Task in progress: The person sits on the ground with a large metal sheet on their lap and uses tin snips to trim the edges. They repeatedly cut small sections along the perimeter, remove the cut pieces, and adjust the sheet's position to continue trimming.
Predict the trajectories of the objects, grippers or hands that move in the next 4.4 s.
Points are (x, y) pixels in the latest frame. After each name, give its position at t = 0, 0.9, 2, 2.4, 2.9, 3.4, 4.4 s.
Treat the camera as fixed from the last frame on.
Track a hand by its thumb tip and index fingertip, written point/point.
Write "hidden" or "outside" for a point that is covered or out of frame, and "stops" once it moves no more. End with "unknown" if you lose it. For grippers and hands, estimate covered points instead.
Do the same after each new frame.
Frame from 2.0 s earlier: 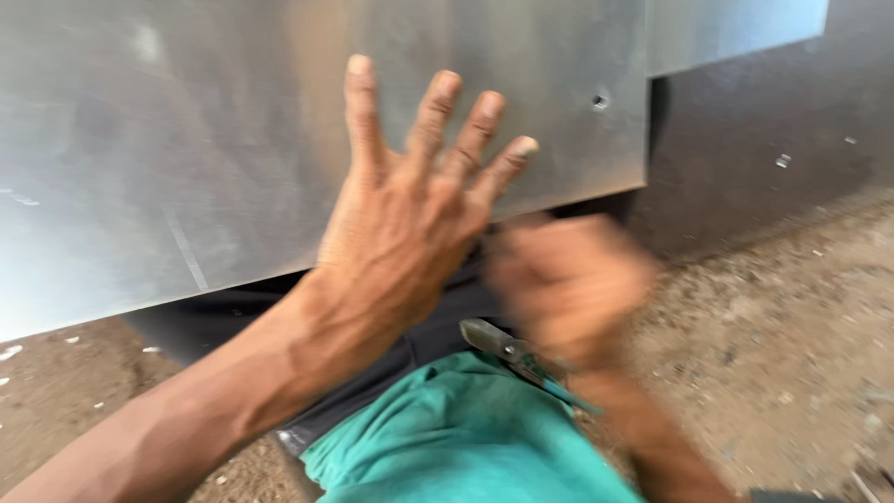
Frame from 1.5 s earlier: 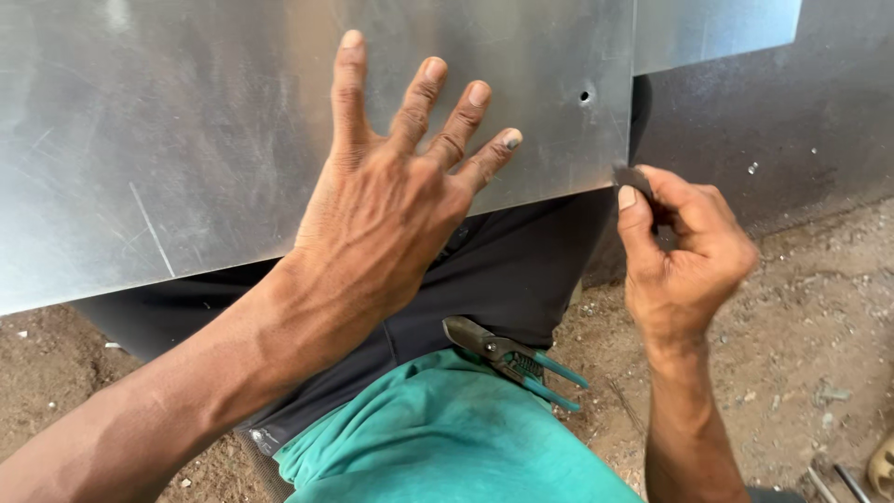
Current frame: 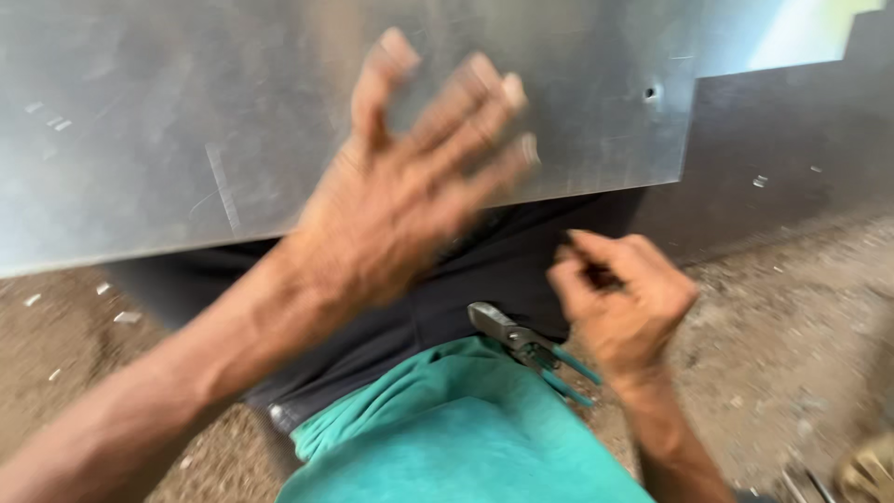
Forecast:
large metal sheet with notched edges: (349, 112) (246, 218) (282, 163) (341, 154) (319, 163) (317, 165) (284, 107)
tin snips with teal handles: (525, 347) (481, 328) (527, 297) (547, 269) (530, 253) (516, 234) (615, 281)
small dark notched marking gauge: (594, 268) (565, 233) stops
left hand: (493, 210)/(584, 152) (317, 351)/(288, 293) (472, 213)/(485, 198) (508, 208)/(512, 187) (485, 228)/(489, 205) (488, 244)/(496, 240) (535, 241)/(515, 190)
right hand: (588, 246)/(597, 231) (604, 345)/(573, 312) (540, 389)/(504, 345) (535, 372)/(506, 318) (511, 345)/(495, 327) (497, 326)/(481, 302) (594, 345)/(580, 335)

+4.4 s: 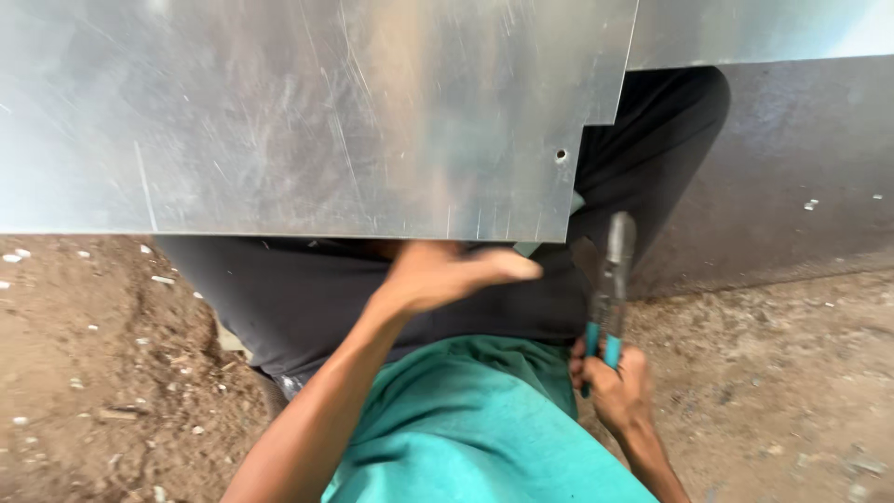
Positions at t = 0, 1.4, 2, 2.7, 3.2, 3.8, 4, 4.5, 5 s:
large metal sheet with notched edges: (307, 115) (336, 201) (321, 201) (334, 188) (333, 149) (349, 143) (332, 149) (338, 144) (355, 140)
tin snips with teal handles: (610, 296) (588, 313) (521, 260) (559, 299) (569, 275) (588, 270) (575, 273) (582, 273) (609, 248)
left hand: (533, 252)/(517, 203) (357, 275)/(359, 266) (361, 302)/(344, 259) (377, 307)/(378, 286) (517, 197)/(529, 186) (488, 194)/(503, 190) (484, 201)/(507, 204) (511, 203)/(518, 183) (515, 199)/(522, 191)
right hand: (591, 360)/(578, 350) (633, 378)/(585, 337) (568, 313)/(565, 302) (590, 347)/(588, 339) (548, 361)/(529, 335) (558, 359)/(544, 335) (593, 365)/(570, 333) (573, 364)/(550, 321) (598, 315)/(587, 308)

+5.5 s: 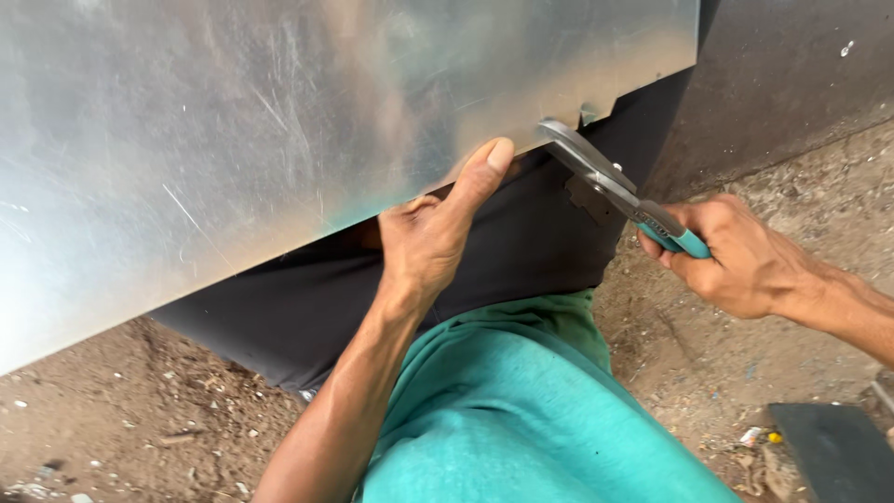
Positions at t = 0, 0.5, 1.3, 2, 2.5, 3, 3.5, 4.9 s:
large metal sheet with notched edges: (293, 119) (257, 124) (214, 118) (198, 188) (222, 172) (210, 176) (213, 175) (62, 350)
tin snips with teal handles: (622, 193) (532, 201) (570, 248) (534, 212) (511, 227) (517, 206) (552, 248) (386, 251)
left hand: (495, 163)/(497, 147) (505, 147)/(505, 134) (190, 250)/(220, 252) (343, 215)/(385, 197) (432, 164)/(440, 143) (428, 140)/(441, 123) (447, 147)/(461, 131) (207, 324)/(237, 292)
right hand: (684, 267)/(673, 262) (511, 315)/(497, 292) (579, 313)/(575, 309) (589, 293)/(560, 270) (495, 344)/(469, 295) (492, 275)/(500, 273) (541, 314)/(541, 305) (451, 305)/(427, 282)

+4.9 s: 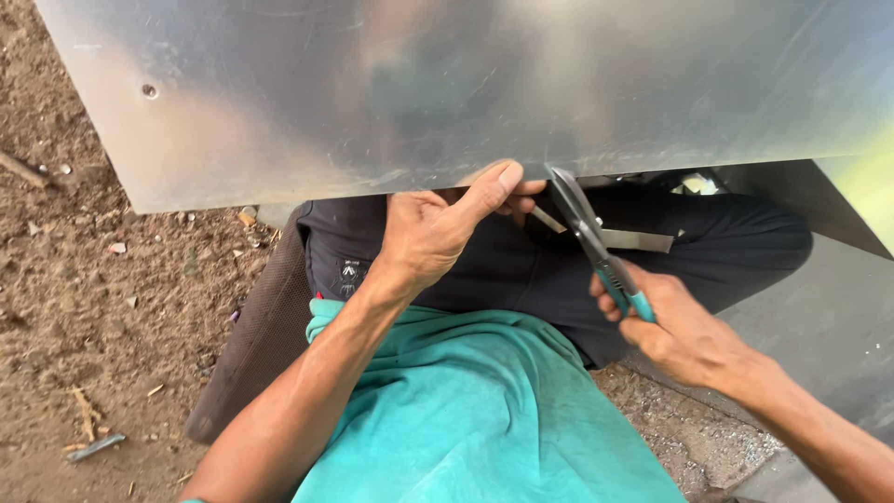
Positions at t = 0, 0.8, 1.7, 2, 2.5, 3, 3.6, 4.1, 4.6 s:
large metal sheet with notched edges: (461, 91) (494, 91) (493, 88) (493, 88) (615, 101) (683, 102) (664, 114) (656, 112) (669, 112)
tin snips with teal handles: (598, 249) (618, 252) (614, 362) stops
small dark notched marking gauge: (673, 309) (673, 309) hidden hidden (664, 297) (795, 263) (795, 267) (795, 270) hidden
left hand: (506, 179)/(518, 176) (613, 201)/(620, 188) (634, 267)/(665, 218) (371, 150)/(276, 98) (515, 231)/(503, 234) (674, 254)/(648, 273) (670, 263)/(644, 275) (671, 263)/(636, 287) (681, 285)/(662, 280)
right hand: (623, 326)/(597, 294) (567, 341)/(558, 324) (655, 296)/(657, 269) (646, 225)/(657, 204) (660, 309)/(686, 302) (794, 270)/(798, 260) (806, 325)/(798, 307) (778, 274)/(787, 271) (797, 346)/(778, 320)

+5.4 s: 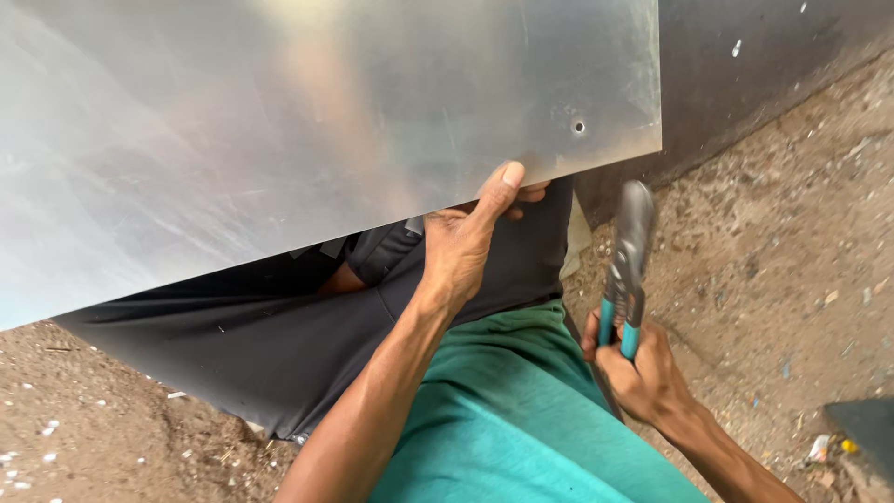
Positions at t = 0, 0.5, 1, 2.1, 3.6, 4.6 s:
large metal sheet with notched edges: (314, 119) (325, 129) (238, 190) (63, 271) (8, 280) outside
tin snips with teal handles: (624, 277) (582, 237) (527, 295) (234, 367) (353, 297) (236, 285)
left hand: (513, 177)/(523, 170) (523, 178)/(531, 169) (364, 265)/(382, 236) (156, 381)/(186, 381) (100, 389)/(141, 373) outside
right hand: (609, 352)/(593, 333) (589, 331)/(562, 313) (556, 349)/(544, 351) (352, 390)/(354, 371) (443, 307)/(434, 302) (356, 281)/(352, 262)

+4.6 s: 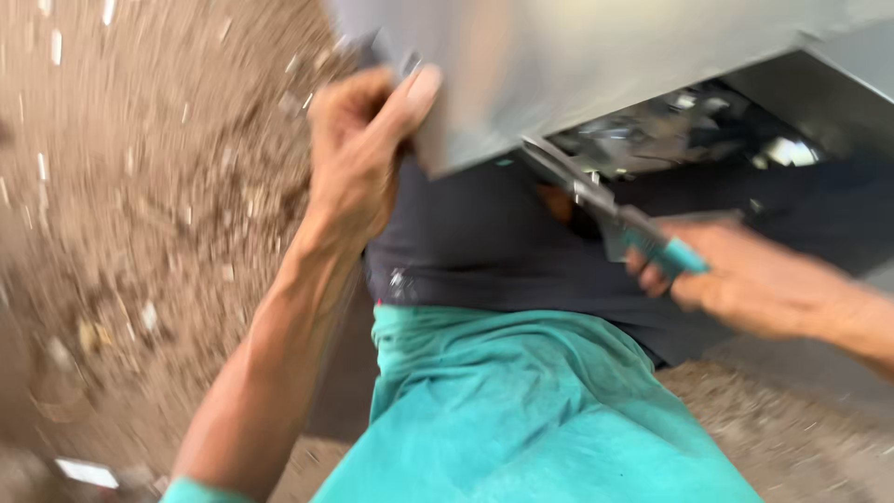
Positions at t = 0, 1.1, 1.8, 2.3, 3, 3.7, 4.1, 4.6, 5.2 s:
large metal sheet with notched edges: (559, 59) (798, 155) (632, 124) (583, 87) outside outside hidden hidden hidden
tin snips with teal handles: (612, 212) (746, 334) (632, 277) (598, 282) hidden hidden (732, 409) stops
large metal sheet with round dimple: (859, 63) (859, 63) (859, 63) (859, 63) (859, 63) (859, 63) (859, 63) (859, 63) outside
left hand: (430, 84)/(434, 120) (794, 282)/(790, 277) (596, 223)/(595, 214) (588, 215)/(572, 204) outside (541, 154)/(531, 139) outside (658, 206)/(657, 211) (784, 300)/(854, 250)
right hand: (664, 292)/(650, 271) (675, 373)/(664, 352) (645, 351)/(628, 326) (619, 348)/(618, 340) (608, 196)/(606, 194) outside outside (890, 282)/(887, 266) (818, 342)/(796, 339)

